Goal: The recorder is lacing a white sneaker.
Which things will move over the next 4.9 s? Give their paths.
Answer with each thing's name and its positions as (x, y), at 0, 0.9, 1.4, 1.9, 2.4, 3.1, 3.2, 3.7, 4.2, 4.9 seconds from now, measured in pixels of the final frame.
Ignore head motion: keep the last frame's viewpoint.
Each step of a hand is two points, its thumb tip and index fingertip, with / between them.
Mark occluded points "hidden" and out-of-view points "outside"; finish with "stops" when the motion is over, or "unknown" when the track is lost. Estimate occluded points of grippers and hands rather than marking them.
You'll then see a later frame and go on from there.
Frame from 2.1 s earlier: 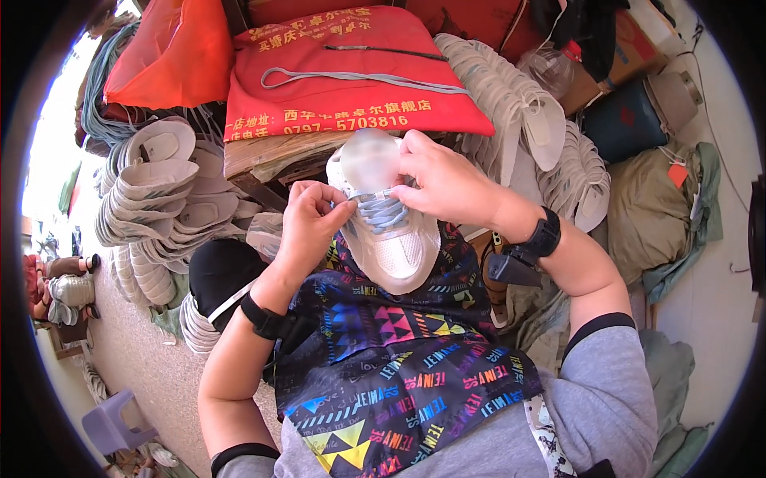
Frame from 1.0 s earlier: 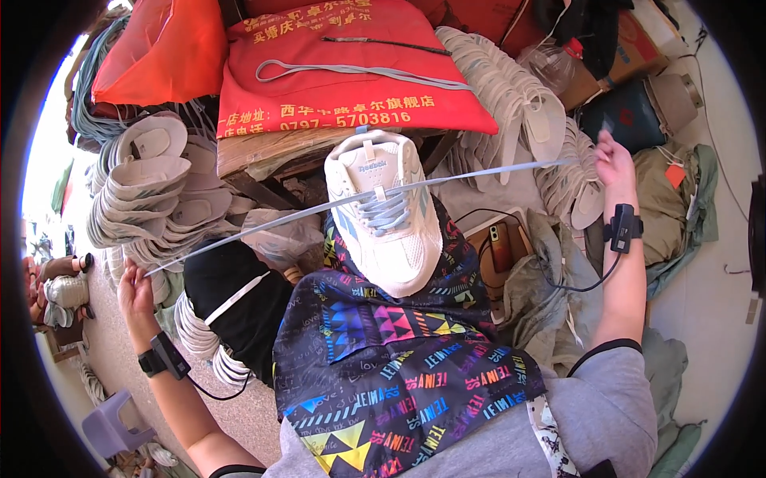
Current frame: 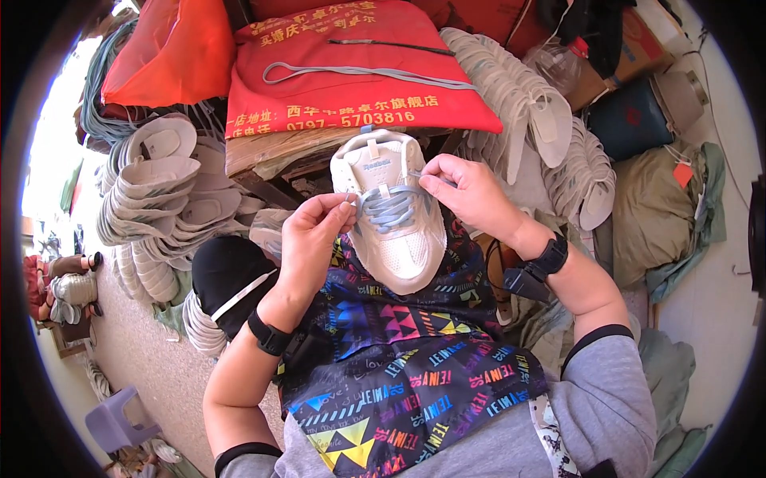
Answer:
left hand: (346, 204)/(348, 201) (346, 198)/(357, 177) (355, 200)/(348, 193) (389, 179)/(392, 187) (244, 112)/(265, 96) (162, 196)/(160, 179) (197, 185)/(198, 165) (195, 192)/(196, 170) (173, 196)/(169, 180) (309, 185)/(316, 185)
right hand: (426, 181)/(428, 182) (424, 180)/(409, 168) (412, 188)/(420, 174) (374, 132)/(375, 136) (356, 103)/(341, 107) (506, 83)/(502, 79) (442, 142)/(432, 130) (406, 197)/(399, 189) (436, 162)/(438, 165) (501, 89)/(487, 89)

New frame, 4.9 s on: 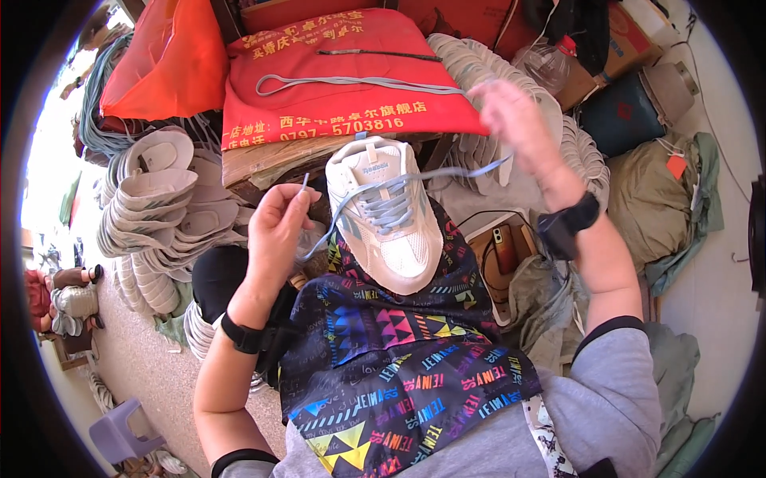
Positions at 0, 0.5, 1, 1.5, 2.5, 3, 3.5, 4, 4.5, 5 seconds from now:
light blue shoelace: (383, 200) (384, 204) (383, 206) (384, 206) (371, 217) (373, 210) (384, 204) (376, 203) (380, 207) (385, 204)
left hand: (303, 194)/(310, 193) (341, 198)/(344, 204) (343, 202)/(340, 212) (343, 193)/(343, 179) (335, 210)/(339, 197) (348, 194)/(341, 192) (359, 197)/(348, 178) (315, 198)/(311, 198) (349, 186)/(341, 176) (368, 186)/(364, 177)
right hand: (488, 91)/(474, 92) (417, 172)/(420, 184) (413, 181)/(424, 181) (412, 172)/(410, 158) (386, 203)/(381, 192) (399, 193)/(391, 181) (413, 191)/(415, 177) (416, 177)/(417, 164) (414, 174)/(404, 155) (388, 164)/(392, 160)

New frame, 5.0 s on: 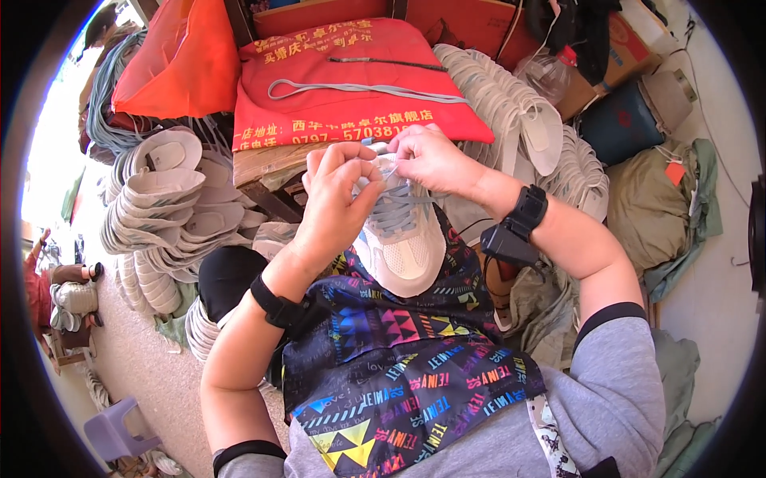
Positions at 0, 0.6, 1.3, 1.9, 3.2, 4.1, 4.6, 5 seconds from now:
light blue shoelace: (391, 208) (376, 202) (382, 203) (386, 199) (386, 209) stops
left hand: (376, 189)/(373, 181) (346, 100)/(346, 98) (304, 117)/(318, 107) (235, 181)/(236, 177) (343, 200)/(341, 181) (346, 200)/(348, 188) (368, 164)/(369, 162) (241, 215)/(243, 214)
right hand: (395, 169)/(398, 165) (380, 64)/(369, 64) (354, 121)/(344, 124) (464, 80)/(450, 82) (421, 176)/(431, 175) (418, 175)/(418, 163) (410, 180)/(408, 171) (383, 160)/(391, 159)

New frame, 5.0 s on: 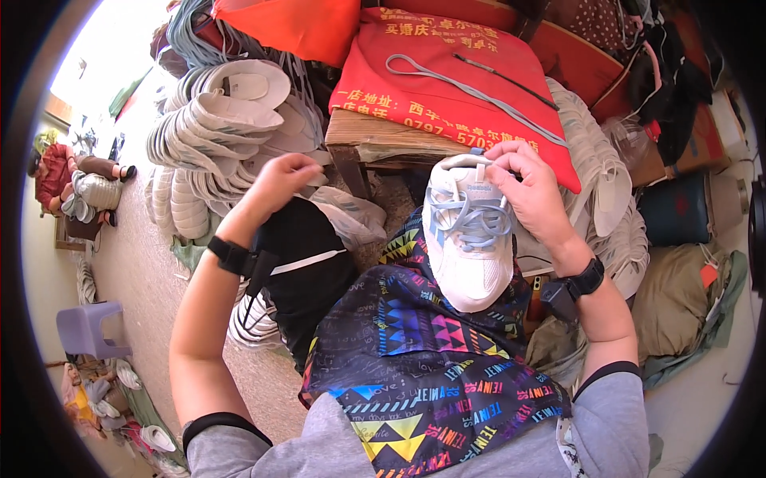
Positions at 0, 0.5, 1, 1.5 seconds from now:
unlaced white sneaker: (351, 219) (353, 224) (335, 234) (443, 182)
left hand: (318, 170)/(319, 170) (336, 244)/(352, 226) (339, 244)/(342, 237) (326, 102)/(347, 104)
right hand: (490, 173)/(495, 175) (502, 170)/(506, 169) (457, 215)/(458, 194) (504, 147)/(470, 140)

